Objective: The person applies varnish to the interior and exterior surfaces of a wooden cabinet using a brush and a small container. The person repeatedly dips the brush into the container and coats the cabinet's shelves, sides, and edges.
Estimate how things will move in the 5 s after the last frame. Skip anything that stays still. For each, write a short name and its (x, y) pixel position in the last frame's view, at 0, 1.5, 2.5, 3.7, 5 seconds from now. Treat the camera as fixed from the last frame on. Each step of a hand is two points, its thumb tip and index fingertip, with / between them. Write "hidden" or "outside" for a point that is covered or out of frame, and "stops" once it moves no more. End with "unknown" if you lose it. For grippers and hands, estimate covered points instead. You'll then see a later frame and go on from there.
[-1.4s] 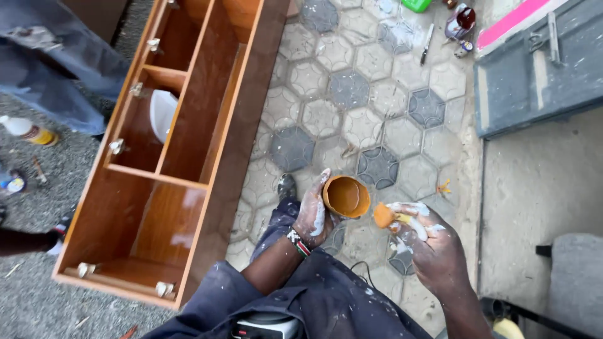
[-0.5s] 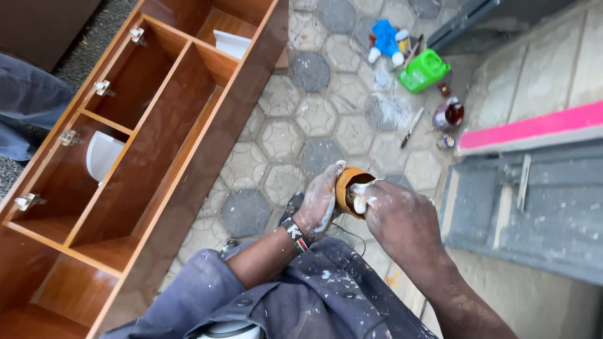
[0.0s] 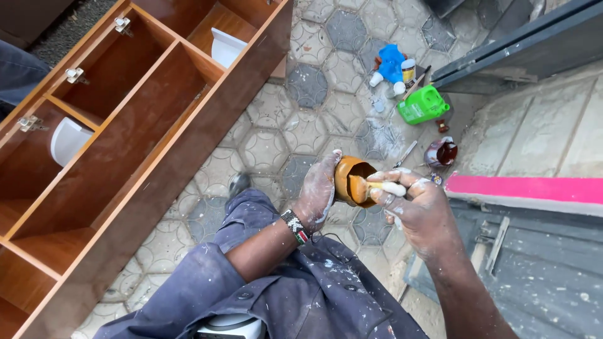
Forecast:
small orange varnish container: (353, 180) outside outside outside (299, 14)
yellow-handled varnish brush: (370, 189) outside outside outside outside
left hand: (338, 154)/(345, 167) outside outside outside (287, 6)/(291, 5)
right hand: (370, 192)/(371, 181) outside outside outside outside

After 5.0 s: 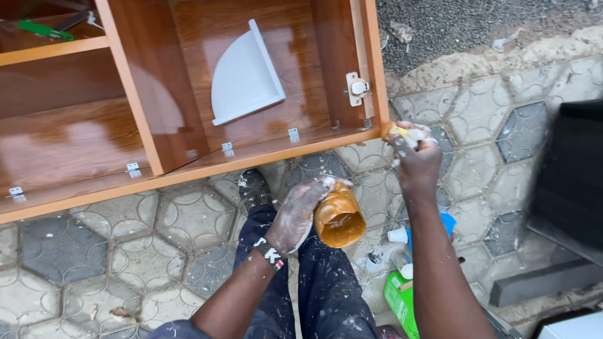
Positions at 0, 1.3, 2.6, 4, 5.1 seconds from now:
small orange varnish container: (338, 217) (312, 242) (374, 135) outside (499, 162)
yellow-handled varnish brush: (398, 132) (350, 143) (386, 40) outside (542, 169)
left hand: (333, 181)/(345, 179) (310, 216)/(318, 222) (348, 104)/(361, 94) outside (476, 143)/(496, 137)
right hand: (392, 132)/(399, 127) (345, 155)/(360, 145) (392, 60)/(391, 43) outside (556, 183)/(548, 161)

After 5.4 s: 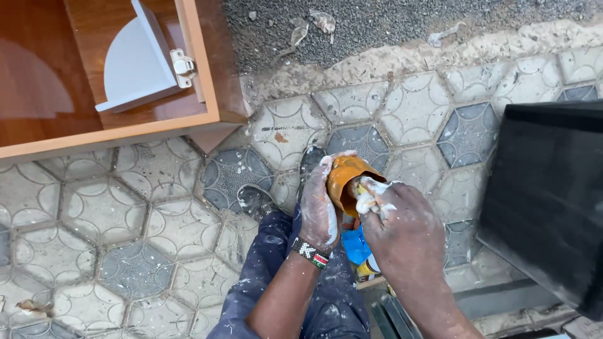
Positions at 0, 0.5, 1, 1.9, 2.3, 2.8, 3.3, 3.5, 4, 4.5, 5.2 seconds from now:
small orange varnish container: (351, 183) (360, 181) (387, 159) (389, 147) (355, 148) (253, 176) (223, 169) (218, 170) (218, 167) (229, 165) (229, 168)
yellow-handled varnish brush: (362, 192) (373, 188) (403, 179) (404, 176) (396, 180) (277, 132) (240, 117) (233, 117) (236, 122) (256, 114) (242, 119)
left hand: (326, 163)/(351, 155) (334, 158)/(360, 154) (357, 139)/(377, 132) (365, 124)/(379, 122) (321, 130)/(345, 123) (234, 168)/(241, 158) (198, 168)/(211, 156) (196, 168)/(206, 156) (196, 157)/(209, 150) (210, 152)/(220, 150) (215, 155)/(226, 150)
right hand: (375, 207)/(367, 186) (384, 199)/(375, 178) (406, 187)/(406, 173) (411, 173)/(399, 174) (403, 178)/(392, 178) (280, 136)/(278, 127) (244, 119)/(244, 114) (240, 114)/(238, 109) (241, 124)/(244, 116) (254, 117)/(254, 116) (247, 120)/(245, 114)

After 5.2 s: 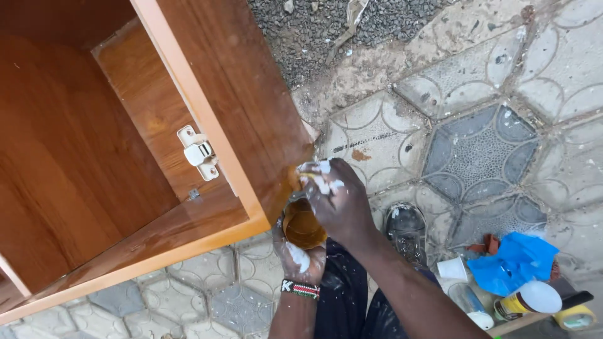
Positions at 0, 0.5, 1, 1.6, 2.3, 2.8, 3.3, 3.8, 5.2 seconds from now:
small orange varnish container: (302, 223) (304, 206) (302, 202) (296, 202) (311, 249) (450, 245) outside hidden hidden
yellow-handled varnish brush: (303, 175) (328, 141) (319, 150) (323, 140) (277, 260) outside outside hidden hidden
left hand: (281, 212)/(295, 197) (282, 193)/(295, 187) (276, 192)/(291, 184) (267, 202)/(280, 187) (285, 226)/(297, 206) (354, 206)/(408, 189) (565, 14)/outside outside unknown
right hand: (310, 177)/(305, 165) (332, 147)/(326, 138) (326, 154)/(317, 148) (323, 142)/(330, 151) (295, 256)/(285, 243) outside outside unknown

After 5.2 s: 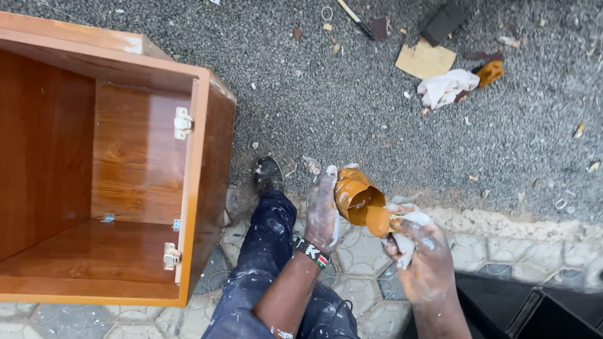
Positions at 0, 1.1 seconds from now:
small orange varnish container: (358, 197) (405, 111)
yellow-handled varnish brush: (387, 222) (424, 119)
left hand: (331, 170)/(356, 168) (359, 106)/(386, 80)
right hand: (399, 226)/(399, 211) (442, 137)/(449, 119)

